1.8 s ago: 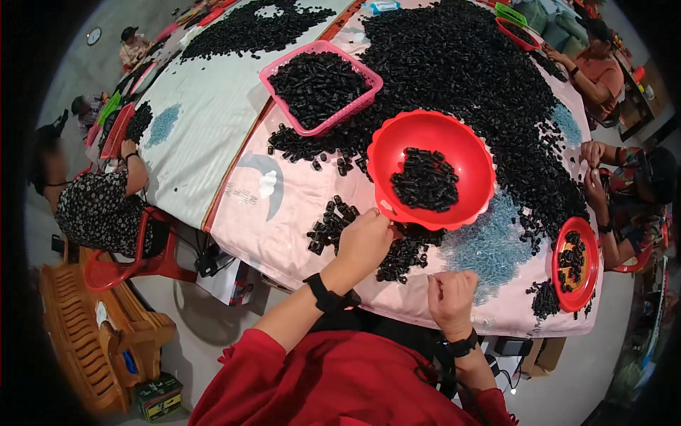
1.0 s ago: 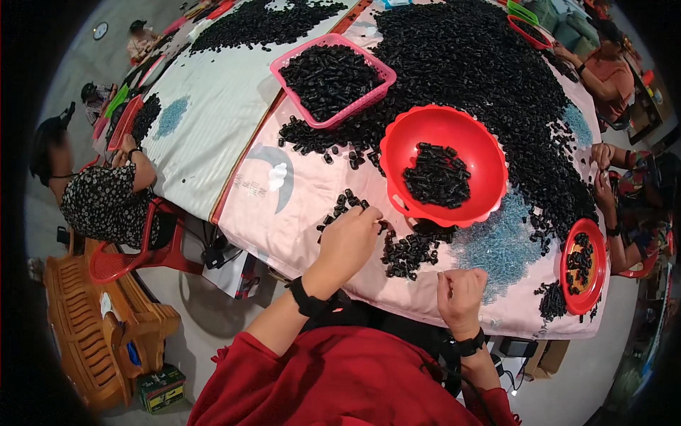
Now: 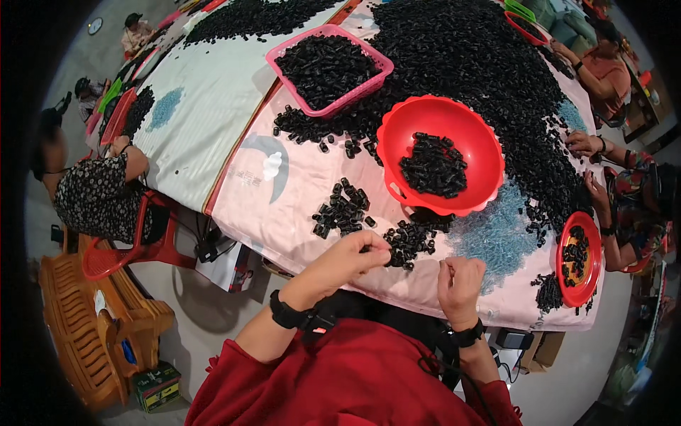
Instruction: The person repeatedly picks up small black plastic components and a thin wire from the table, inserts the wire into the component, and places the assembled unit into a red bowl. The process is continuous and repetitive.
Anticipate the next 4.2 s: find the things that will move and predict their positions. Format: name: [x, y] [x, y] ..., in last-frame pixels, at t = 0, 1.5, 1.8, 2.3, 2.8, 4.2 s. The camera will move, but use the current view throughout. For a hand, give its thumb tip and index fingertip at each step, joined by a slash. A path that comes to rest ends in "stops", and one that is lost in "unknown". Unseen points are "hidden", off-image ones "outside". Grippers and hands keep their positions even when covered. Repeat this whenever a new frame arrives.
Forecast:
black plastic tube component: [367, 249] [405, 286] [407, 296] [405, 293] [407, 285] [411, 290]
left hand: [389, 254]/[386, 251] [409, 288]/[419, 286] [410, 299]/[420, 296] [409, 296]/[419, 295] [410, 287]/[418, 284] [411, 290]/[417, 293]
right hand: [444, 264]/[447, 264] [426, 291]/[425, 282] [435, 255]/[440, 252] [434, 257]/[438, 254] [427, 286]/[430, 283] [413, 303]/[419, 288]

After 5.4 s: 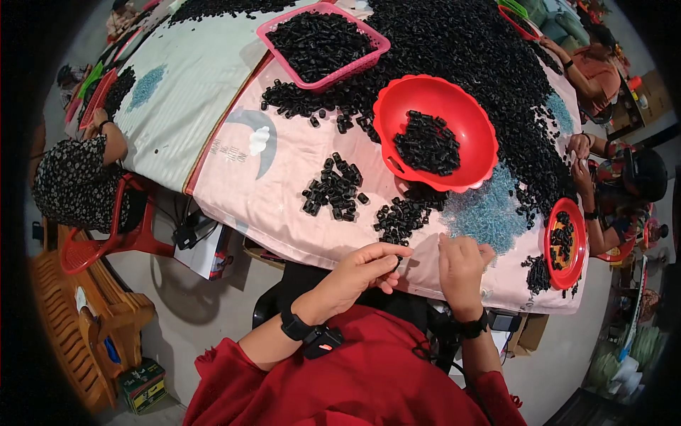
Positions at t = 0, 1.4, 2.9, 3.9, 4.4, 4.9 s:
black plastic tube component: hidden hidden [401, 232] [403, 264] [409, 263] [415, 262]
left hand: [395, 257]/[408, 253] [419, 138]/[424, 140] [393, 224]/[402, 227] [398, 254]/[407, 261] [403, 252]/[411, 260] [408, 252]/[415, 261]
right hand: [445, 248]/[443, 237] [429, 241]/[435, 242] [430, 241]/[436, 241] [417, 268]/[417, 262] [417, 268]/[417, 259] [422, 267]/[424, 263]

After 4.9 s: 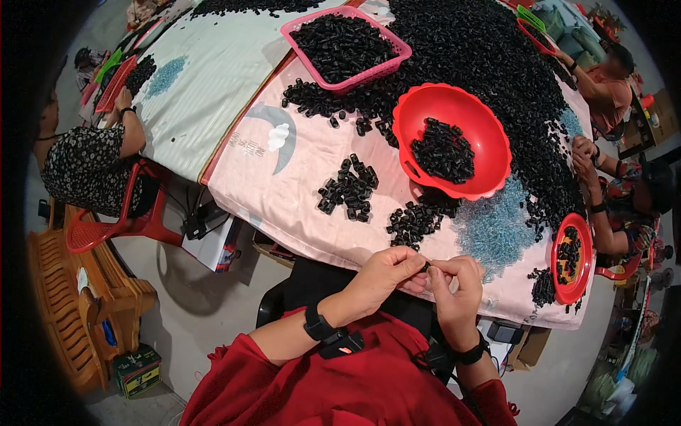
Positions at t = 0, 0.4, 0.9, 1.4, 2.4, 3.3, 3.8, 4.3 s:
black plastic tube component: [425, 266] [427, 268] [420, 267] [407, 267] [408, 273] [410, 281] [412, 284] [409, 294]
small black plastic cap: hidden hidden hidden hidden hidden [442, 212] [427, 281] [415, 295]
left hand: [419, 256]/[425, 266] [421, 257]/[427, 268] [416, 255]/[423, 264] [404, 256]/[409, 265] [403, 263]/[408, 272] [404, 271]/[416, 279] [404, 277]/[415, 283] [404, 289]/[412, 296]
right hand: [432, 272]/[434, 268] [435, 271]/[437, 268] [431, 276]/[429, 260] [436, 239]/[425, 210] [444, 229]/[439, 211] [443, 221]/[446, 212] [431, 285]/[427, 271] [419, 299]/[417, 287]

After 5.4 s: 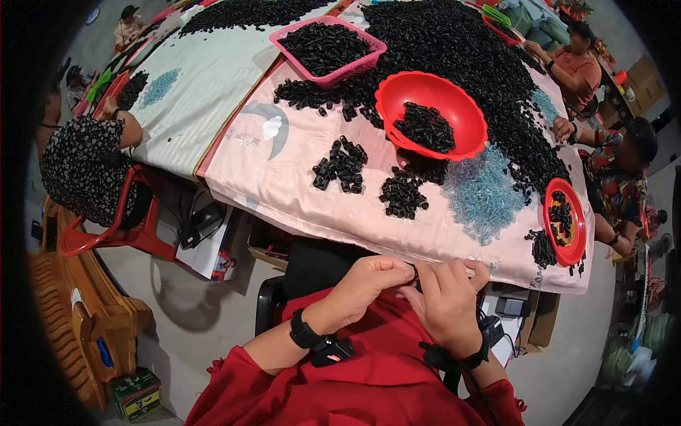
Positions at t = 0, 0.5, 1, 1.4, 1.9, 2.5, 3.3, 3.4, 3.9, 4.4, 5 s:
black plastic tube component: [412, 273] [412, 274] [410, 269] [397, 261] [394, 263] hidden hidden hidden hidden hidden hidden
left hand: [408, 268]/[414, 275] [409, 266]/[413, 278] [406, 265]/[412, 271] [394, 256]/[408, 256] [389, 251]/[404, 267] [398, 267]/[407, 270] [389, 253]/[400, 264] [387, 246]/[397, 260] [362, 195]/[357, 189] stops
right hand: [407, 290]/[418, 261] [411, 285]/[421, 259] [428, 271]/[432, 239] [459, 235]/[454, 210] [459, 232]/[463, 227] [453, 238]/[457, 236] [463, 232]/[461, 216] [465, 232]/[462, 216] [421, 229]/[424, 223] stops

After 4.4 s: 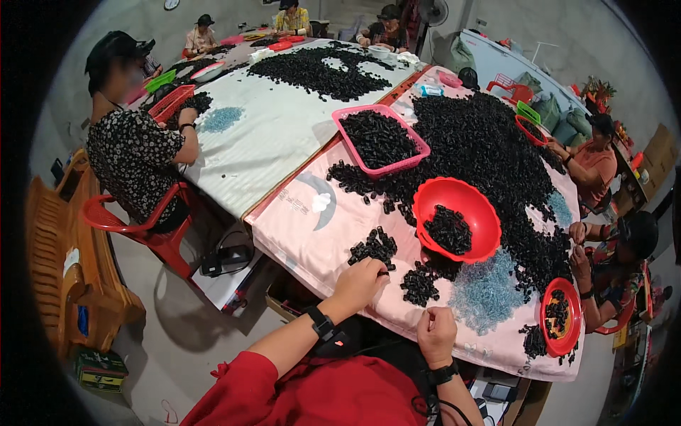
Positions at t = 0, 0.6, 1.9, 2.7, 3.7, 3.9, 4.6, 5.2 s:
black plastic tube component: hidden [383, 272] [393, 301] [404, 315] [412, 339] stops
small black plastic cap: hidden hidden hidden hidden hidden hidden [437, 296] [425, 334]
left hand: [387, 279]/[381, 271] [386, 279]/[382, 271] [398, 297]/[392, 305] [401, 305]/[405, 315] [408, 331]/[414, 339] stops
right hand: [426, 314]/[429, 312] [425, 314]/[428, 312] [423, 313]/[426, 314] [433, 316]/[431, 311] [417, 343]/[420, 336] [414, 344]/[417, 336] [437, 300]/[441, 298] [427, 337]/[428, 332]

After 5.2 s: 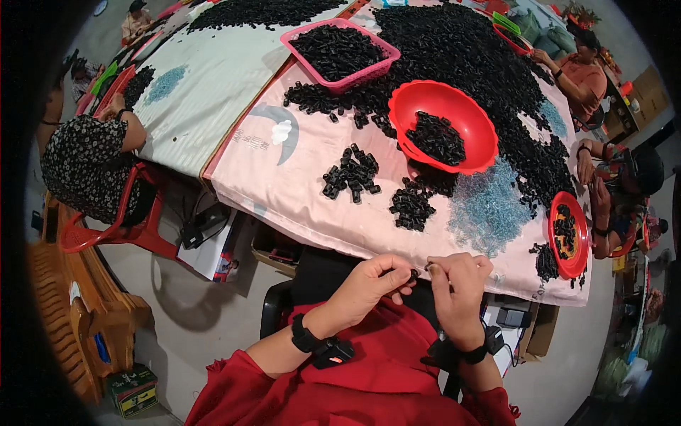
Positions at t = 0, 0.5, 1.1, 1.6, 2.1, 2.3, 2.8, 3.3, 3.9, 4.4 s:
black plastic tube component: [413, 275] [413, 277] [415, 281] [415, 283] [414, 288] [414, 289] [414, 288] [412, 285] [398, 276] [398, 269]
small black plastic cap: [429, 266] [421, 274] [421, 281] [420, 283] hidden hidden hidden hidden hidden hidden
left hand: [405, 268]/[413, 274] [409, 272]/[415, 275] [409, 273]/[416, 282] [409, 271]/[418, 282] [413, 279]/[415, 289] [414, 278]/[415, 290] [412, 283]/[412, 298] [409, 281]/[407, 295] [405, 276]/[412, 275] [390, 258]/[406, 272]
right hand: [432, 269]/[432, 264] [424, 276]/[429, 271] [415, 292]/[424, 273] [413, 295]/[425, 274] [410, 299]/[419, 276] [410, 299]/[420, 276] [412, 302]/[421, 279] [409, 299]/[416, 273] [457, 244]/[460, 238] [446, 241]/[452, 239]

